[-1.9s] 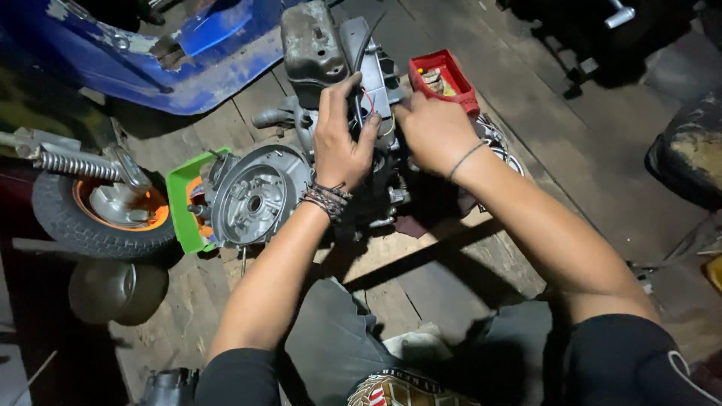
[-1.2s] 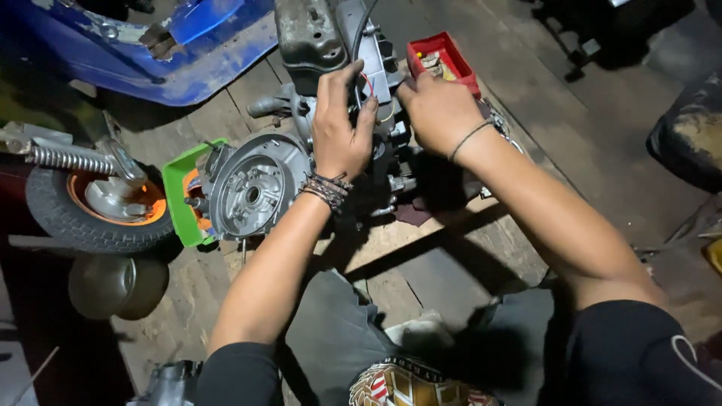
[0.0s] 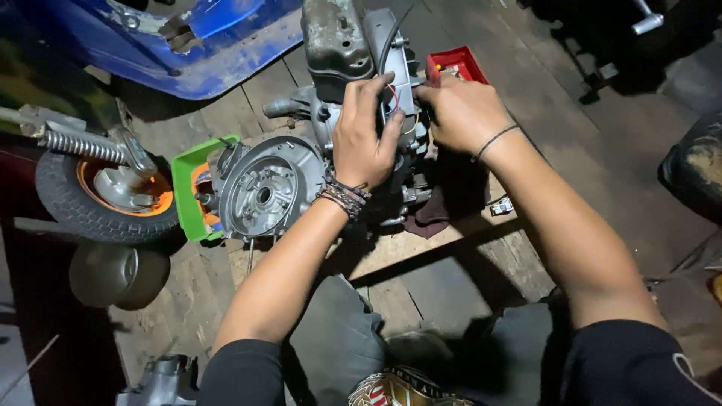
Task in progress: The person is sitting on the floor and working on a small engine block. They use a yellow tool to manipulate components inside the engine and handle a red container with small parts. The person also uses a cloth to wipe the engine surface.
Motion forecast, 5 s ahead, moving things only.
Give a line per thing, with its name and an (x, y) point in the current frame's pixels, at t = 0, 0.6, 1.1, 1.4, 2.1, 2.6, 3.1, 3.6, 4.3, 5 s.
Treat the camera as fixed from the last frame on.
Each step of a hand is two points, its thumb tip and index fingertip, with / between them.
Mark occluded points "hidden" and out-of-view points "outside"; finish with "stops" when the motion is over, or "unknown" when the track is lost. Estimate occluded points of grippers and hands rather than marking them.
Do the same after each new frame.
maroon cloth rag: (447, 189) (447, 197) (437, 191) (437, 197) (452, 182) (440, 186) (433, 195) (434, 199) (441, 218) (430, 218)
left hand: (399, 114)/(387, 76) (397, 111)/(387, 74) (401, 116)/(374, 74) (391, 115)/(373, 71) (394, 112)/(383, 77) (405, 107)/(391, 77) (397, 103)/(385, 69) (396, 102)/(386, 71) (417, 80)/(415, 68) (413, 83)/(425, 55)
right hand: (436, 117)/(420, 91) (433, 139)/(429, 127) (429, 140)/(421, 106) (432, 143)/(426, 117) (434, 122)/(424, 100) (430, 114)/(419, 88) (438, 149)/(426, 130) (433, 148)/(431, 121) (435, 157)/(433, 137) (435, 175)/(427, 146)

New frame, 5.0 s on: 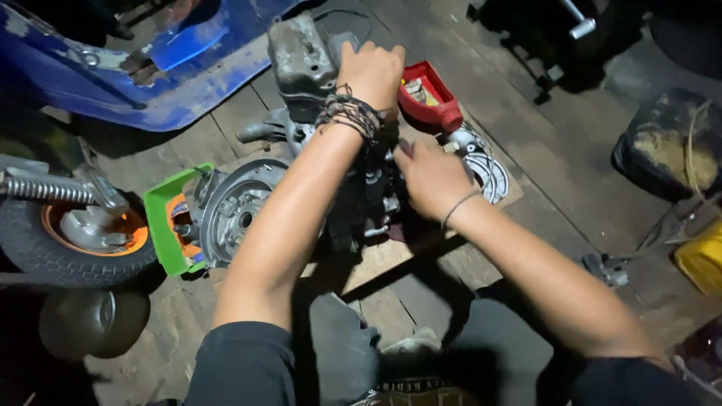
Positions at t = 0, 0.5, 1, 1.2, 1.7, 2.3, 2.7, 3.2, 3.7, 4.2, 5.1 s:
maroon cloth rag: (412, 219) (426, 183) (417, 197) (409, 200) (411, 198) (420, 196) (412, 199) (413, 197) (412, 202) (415, 196) (423, 196)
left hand: (382, 91)/(390, 64) (369, 103)/(342, 61) (350, 105)/(342, 83) (349, 100)/(336, 80) (337, 104)/(336, 89) (340, 108)/(340, 92) (339, 108)/(339, 92) (340, 106)/(337, 89) (334, 98)/(339, 99) (336, 104)/(343, 97) (338, 108)/(344, 100)
right hand: (412, 177)/(402, 151) (415, 143)/(395, 115) (407, 136)/(397, 115) (409, 160)/(388, 132) (400, 156)/(387, 121) (401, 139)/(385, 113) (407, 150)/(390, 116) (404, 148)/(386, 115) (399, 159)/(385, 127) (400, 139)/(385, 111) (404, 128)/(396, 105)

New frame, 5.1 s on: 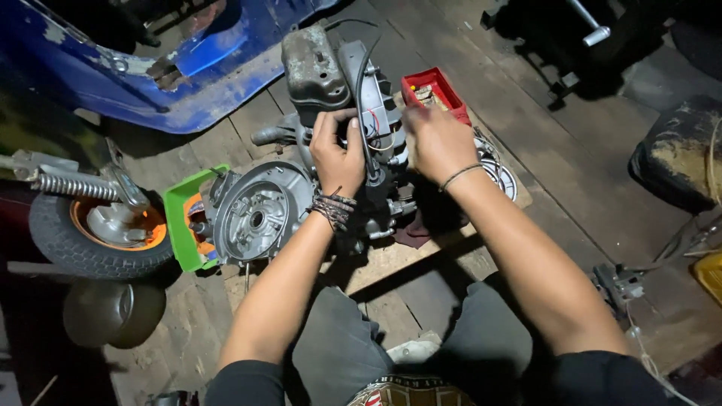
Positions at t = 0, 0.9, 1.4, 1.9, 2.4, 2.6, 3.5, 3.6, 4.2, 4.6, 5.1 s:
maroon cloth rag: (433, 208) (421, 202) (425, 198) (428, 182) (430, 193) (433, 193) (463, 145) (471, 141) (425, 162) (420, 169) (430, 167)
left hand: (352, 120)/(358, 113) (351, 121)/(355, 116) (354, 120)/(355, 108) (351, 120)/(355, 116) (351, 121)/(354, 120) (352, 121)/(355, 120) (346, 116)/(347, 107) (345, 120)/(344, 109) (343, 125)/(343, 117) (346, 124)/(346, 117) (351, 123)/(352, 119)
right hand: (416, 140)/(408, 119) (407, 138)/(394, 122) (406, 127)/(398, 115) (406, 120)/(395, 110) (412, 140)/(398, 126) (414, 138)/(397, 130) (474, 85)/(457, 43) (486, 83)/(470, 41) (411, 117)/(400, 93) (401, 138)/(391, 110) (419, 123)/(405, 105)

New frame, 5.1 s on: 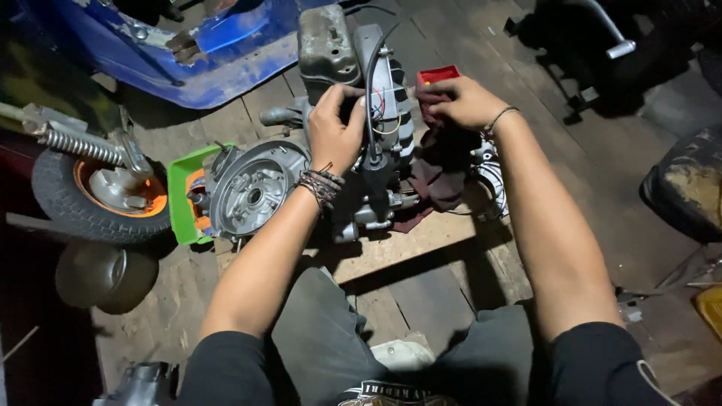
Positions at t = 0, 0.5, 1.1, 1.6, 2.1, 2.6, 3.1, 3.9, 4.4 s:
maroon cloth rag: (438, 160) (447, 161) (444, 159) (437, 156) (444, 145) (440, 168) (448, 169) (432, 186) (432, 170)
right hand: (432, 114)/(420, 96) (458, 101)/(436, 90) (448, 103)/(422, 95) (428, 116)/(409, 110) (434, 101)/(421, 85) (429, 142)/(409, 131) (451, 138)/(430, 127) (428, 168)/(410, 148) (425, 147)/(411, 127)

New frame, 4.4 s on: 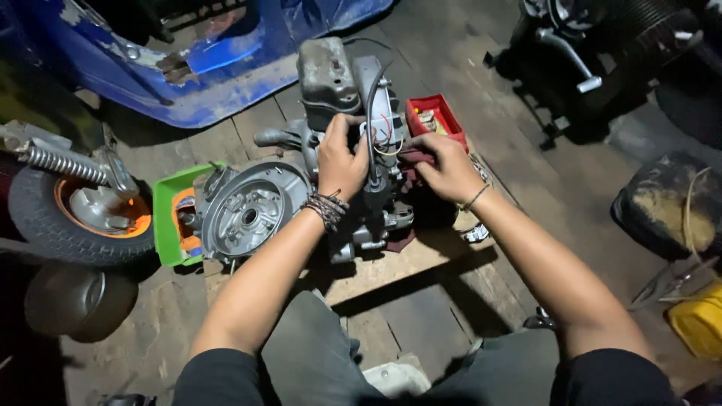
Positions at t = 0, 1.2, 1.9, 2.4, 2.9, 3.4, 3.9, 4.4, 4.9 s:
maroon cloth rag: (426, 189) (413, 166) (412, 201) (433, 207) (466, 167) (458, 183) (429, 242) stops
yellow sealant tube: hidden hidden hidden hidden hidden hidden (444, 173) (440, 162) (460, 155)
left hand: (371, 130)/(364, 123) (372, 127)/(362, 122) (371, 127)/(363, 122) (365, 127)/(361, 119) (364, 128)/(365, 116) (374, 121)/(375, 111) (373, 125)/(372, 115) stops
right hand: (419, 167)/(406, 148) (409, 146)/(411, 133) (400, 164)/(396, 144) (412, 189)/(408, 196) (480, 117)/(461, 105) (433, 155)/(412, 156) (471, 164)/(460, 154) (455, 165)/(456, 169) (468, 159)/(478, 153)

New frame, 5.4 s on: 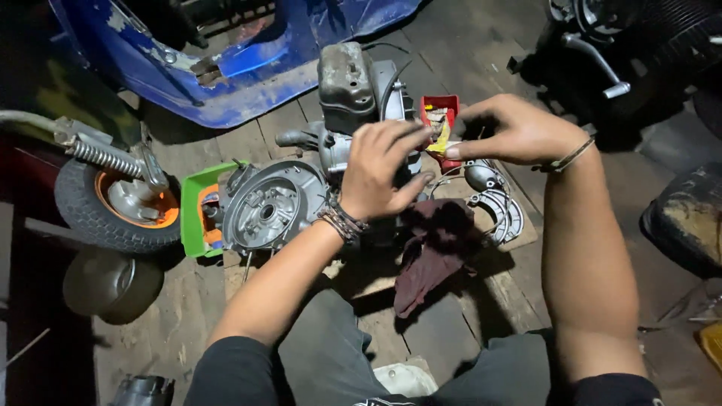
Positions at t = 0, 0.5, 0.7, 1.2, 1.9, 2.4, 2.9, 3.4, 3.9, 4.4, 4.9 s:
yellow sealant tube: (440, 138) (428, 149) (418, 140) (408, 131) (429, 101) (426, 108) (425, 112) (425, 117) stops
left hand: (437, 174)/(434, 129) (420, 155)/(419, 142) (422, 157)/(399, 117) (417, 149)/(404, 139) (405, 137)/(394, 118) (405, 141)/(397, 128) (417, 148)/(396, 124) (410, 146)/(399, 131) (409, 146)/(403, 141) (413, 146)/(397, 129) (409, 145)/(397, 132)
right hand: (456, 155)/(461, 148) (429, 165)/(437, 146) (430, 149)/(433, 136) (425, 154)/(428, 139) (419, 126)/(417, 110) (420, 134)/(419, 119) (411, 138)/(414, 112) (410, 136)/(423, 136) (413, 139)/(422, 134) (417, 138)/(418, 124) (416, 142)/(417, 122)

